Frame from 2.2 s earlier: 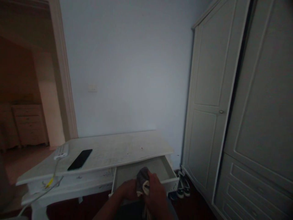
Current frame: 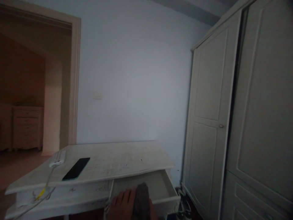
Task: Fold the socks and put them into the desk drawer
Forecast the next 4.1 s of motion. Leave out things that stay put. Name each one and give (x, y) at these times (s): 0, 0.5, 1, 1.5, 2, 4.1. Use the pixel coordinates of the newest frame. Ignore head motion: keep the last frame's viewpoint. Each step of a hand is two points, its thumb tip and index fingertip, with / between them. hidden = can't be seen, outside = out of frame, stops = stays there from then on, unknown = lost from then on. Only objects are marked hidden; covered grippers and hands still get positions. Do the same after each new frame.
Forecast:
gray patterned cloth with cream trim: (141, 202) (135, 203) (131, 198) (139, 203) (144, 211) (106, 200)
left hand: (129, 207)/(135, 189) (125, 209)/(132, 193) (125, 194)/(124, 184) outside/(133, 191) (133, 218)/(141, 200) (110, 185)/(105, 184)

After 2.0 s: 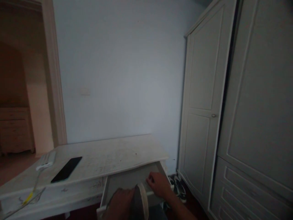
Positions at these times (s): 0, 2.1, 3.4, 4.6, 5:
gray patterned cloth with cream trim: (139, 202) (100, 197) (102, 192) (128, 205) (126, 197)
left hand: (129, 210)/(137, 193) (103, 182)/(99, 181) (102, 189)/(100, 184) (123, 216)/(126, 191) (124, 201)/(127, 196)

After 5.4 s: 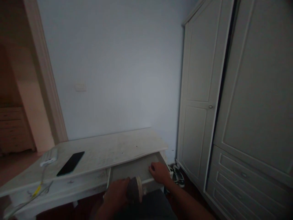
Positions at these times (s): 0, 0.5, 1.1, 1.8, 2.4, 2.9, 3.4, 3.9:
gray patterned cloth with cream trim: (134, 190) (133, 193) (134, 191) (135, 191) (134, 188) (131, 189) (135, 191) (121, 195)
left hand: (129, 204)/(130, 186) (132, 197)/(129, 191) (130, 199)/(130, 187) (130, 196)/(131, 184) (131, 205)/(135, 190) (124, 198)/(132, 181) (131, 205)/(133, 183) (118, 212)/(120, 182)
right hand: (150, 168)/(152, 170) (150, 167)/(152, 171) (150, 167)/(152, 171) (150, 168)/(152, 171) (150, 168)/(152, 171) (150, 168)/(152, 171) (144, 165)/(144, 166) unknown

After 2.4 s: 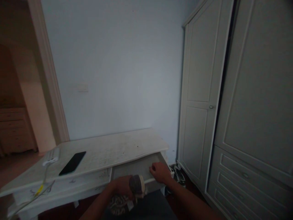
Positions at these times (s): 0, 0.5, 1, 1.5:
gray patterned cloth with cream trim: (135, 187) (132, 188) (136, 190) (122, 193)
left hand: (132, 204)/(136, 189) (125, 196)/(133, 180) (132, 204)/(134, 181) (119, 210)/(121, 180)
right hand: (151, 167)/(153, 171) (151, 167)/(153, 171) (145, 164)/(145, 165) unknown

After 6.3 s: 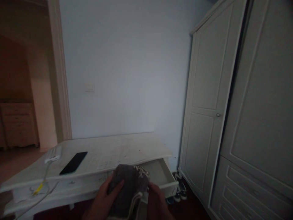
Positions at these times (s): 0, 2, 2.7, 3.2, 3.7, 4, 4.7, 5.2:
gray patterned cloth with cream trim: (129, 189) (111, 187) (115, 185) (115, 182) (130, 201) (133, 198) (131, 199) (131, 202)
left hand: (120, 181)/(119, 174) (115, 180)/(112, 183) (119, 186)/(116, 178) (119, 187)/(119, 180) (127, 213)/(131, 190) (135, 205)/(132, 203) (132, 212)/(130, 197) (132, 208)/(130, 198)
right hand: (151, 182)/(138, 182) (150, 180)/(152, 181) stops

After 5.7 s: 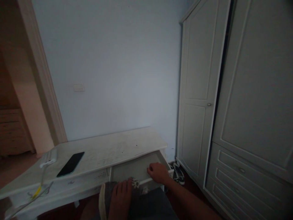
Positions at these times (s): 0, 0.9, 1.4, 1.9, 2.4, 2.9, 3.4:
gray patterned cloth with cream trim: (117, 197) (124, 190) (133, 187) (135, 187) (130, 189) (135, 187) (129, 190)
left hand: (124, 194)/(130, 180) (131, 194)/(134, 181) (134, 201)/(131, 191) (136, 200)/(135, 185) (130, 196)/(136, 182) (139, 200)/(139, 177) (127, 209)/(129, 186)
right hand: (148, 168)/(151, 171) (149, 168)/(151, 171) (149, 168)/(151, 171) (149, 168)/(151, 171) (149, 168)/(151, 171) (151, 158)/(150, 166) (150, 166)/(152, 169)

